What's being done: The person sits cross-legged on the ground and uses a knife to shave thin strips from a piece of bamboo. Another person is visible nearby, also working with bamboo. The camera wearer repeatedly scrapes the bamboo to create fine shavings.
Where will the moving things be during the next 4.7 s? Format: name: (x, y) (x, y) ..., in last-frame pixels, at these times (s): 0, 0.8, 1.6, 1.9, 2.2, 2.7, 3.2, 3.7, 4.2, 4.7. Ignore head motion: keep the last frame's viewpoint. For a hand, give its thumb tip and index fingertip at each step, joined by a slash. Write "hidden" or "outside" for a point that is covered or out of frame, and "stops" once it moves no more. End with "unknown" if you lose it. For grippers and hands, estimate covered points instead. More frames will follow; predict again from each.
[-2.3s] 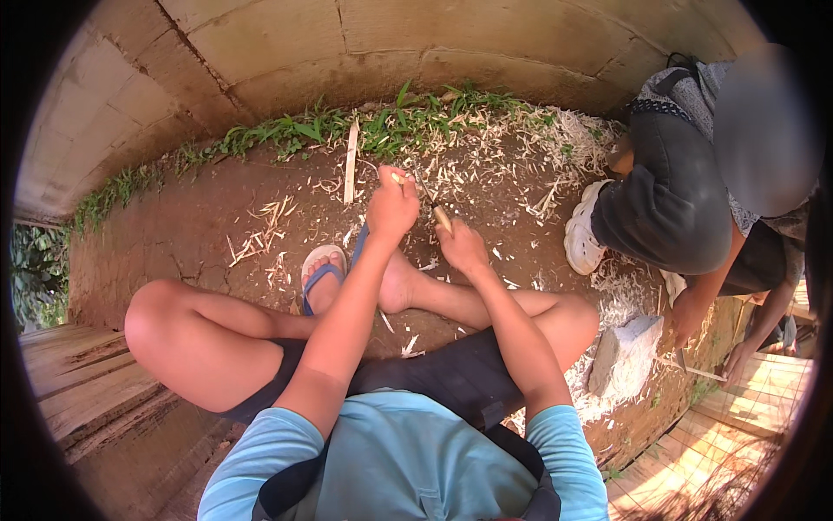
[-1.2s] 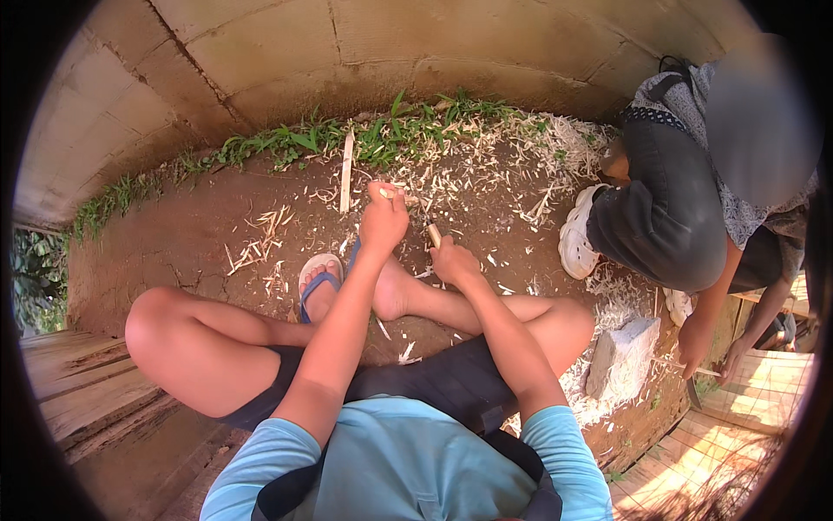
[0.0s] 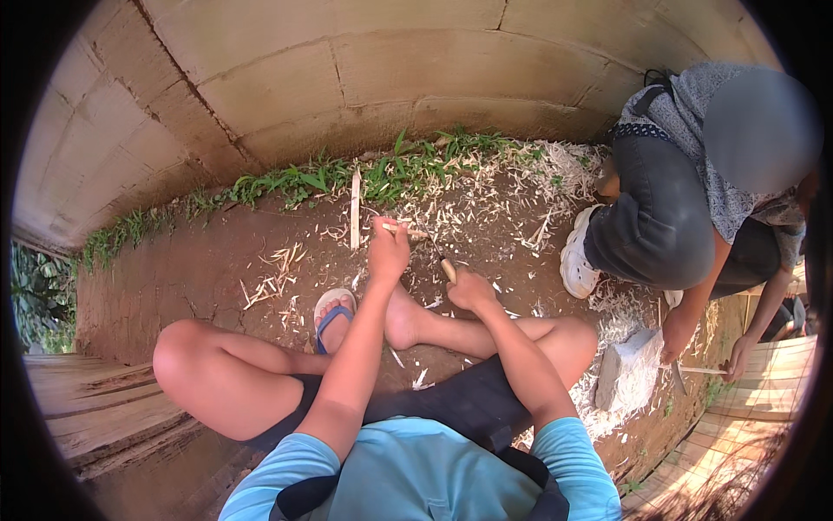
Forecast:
curved knife with wooden handle: (440, 257) (437, 249) (443, 257) (438, 262) (442, 235) (440, 256) (440, 262) (537, 238) (446, 220) (437, 245)
left hand: (402, 223)/(389, 221) (415, 227)/(403, 221) (409, 225)/(396, 220) (408, 225)/(397, 220) (409, 225)/(397, 220) (406, 223)/(394, 219) (405, 224)/(394, 221) (406, 223)/(393, 220) (409, 225)/(396, 222) (424, 228)/(411, 224)
right hand: (449, 284)/(462, 280) (443, 270)/(455, 271) (451, 279)/(462, 269) (440, 276)/(446, 281) (452, 255)/(463, 247) (448, 277)/(459, 273) (446, 280)/(458, 274) (459, 242)/(465, 234) (447, 247)/(459, 242) (444, 263)/(455, 260)

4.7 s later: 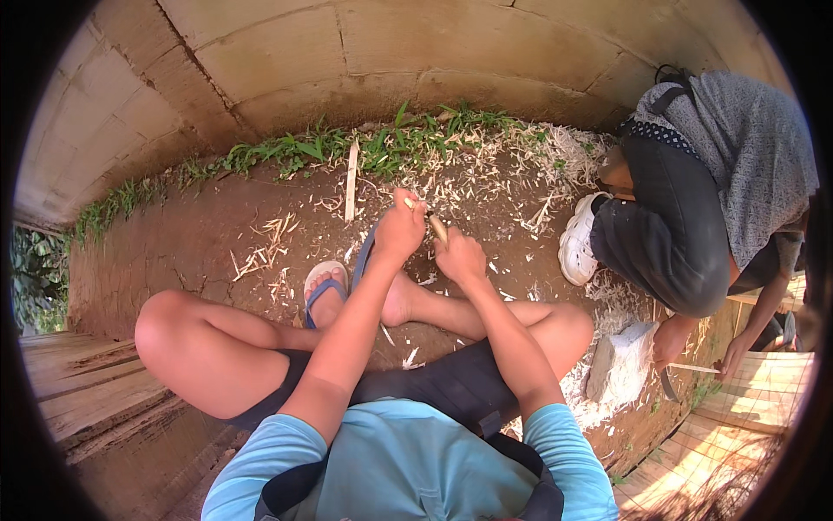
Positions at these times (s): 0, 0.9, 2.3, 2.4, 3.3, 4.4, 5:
curved knife with wooden handle: (433, 220) (425, 231) (463, 245) (463, 245) (441, 204) (490, 223) (457, 247)
short bamboo stick: (415, 206) (387, 202) (437, 168) (436, 160) (380, 183) (418, 213) (425, 227)
left hand: (421, 202)/(407, 197) (388, 195)/(383, 197) (405, 154)/(407, 158) (407, 150)/(409, 152) (357, 162)/(361, 165) (414, 210)/(419, 204) (427, 227)/(428, 224)
right hand: (439, 239)/(451, 236) (422, 252)/(436, 259) (449, 319)/(460, 307) (439, 318)/(451, 301) (414, 226)/(416, 221) (480, 247)/(500, 222) (460, 263)/(472, 254)

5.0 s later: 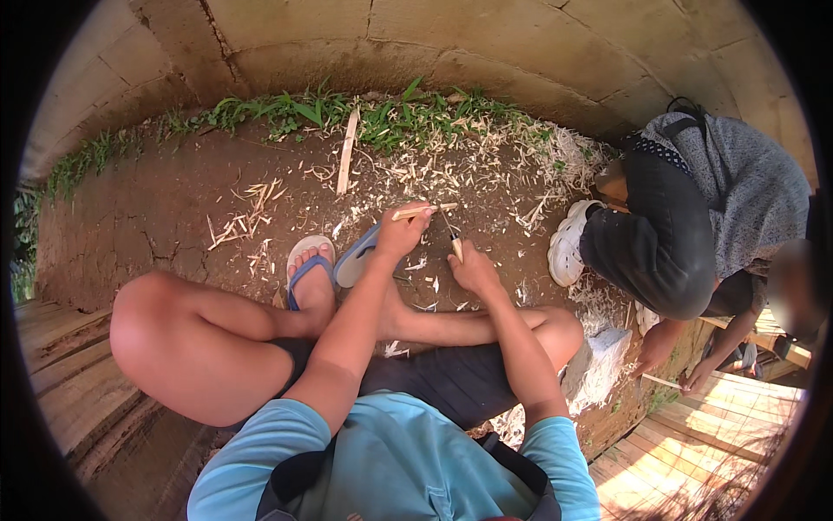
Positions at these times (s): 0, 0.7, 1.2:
curved knife with wooden handle: (453, 234) (443, 218) (442, 222)

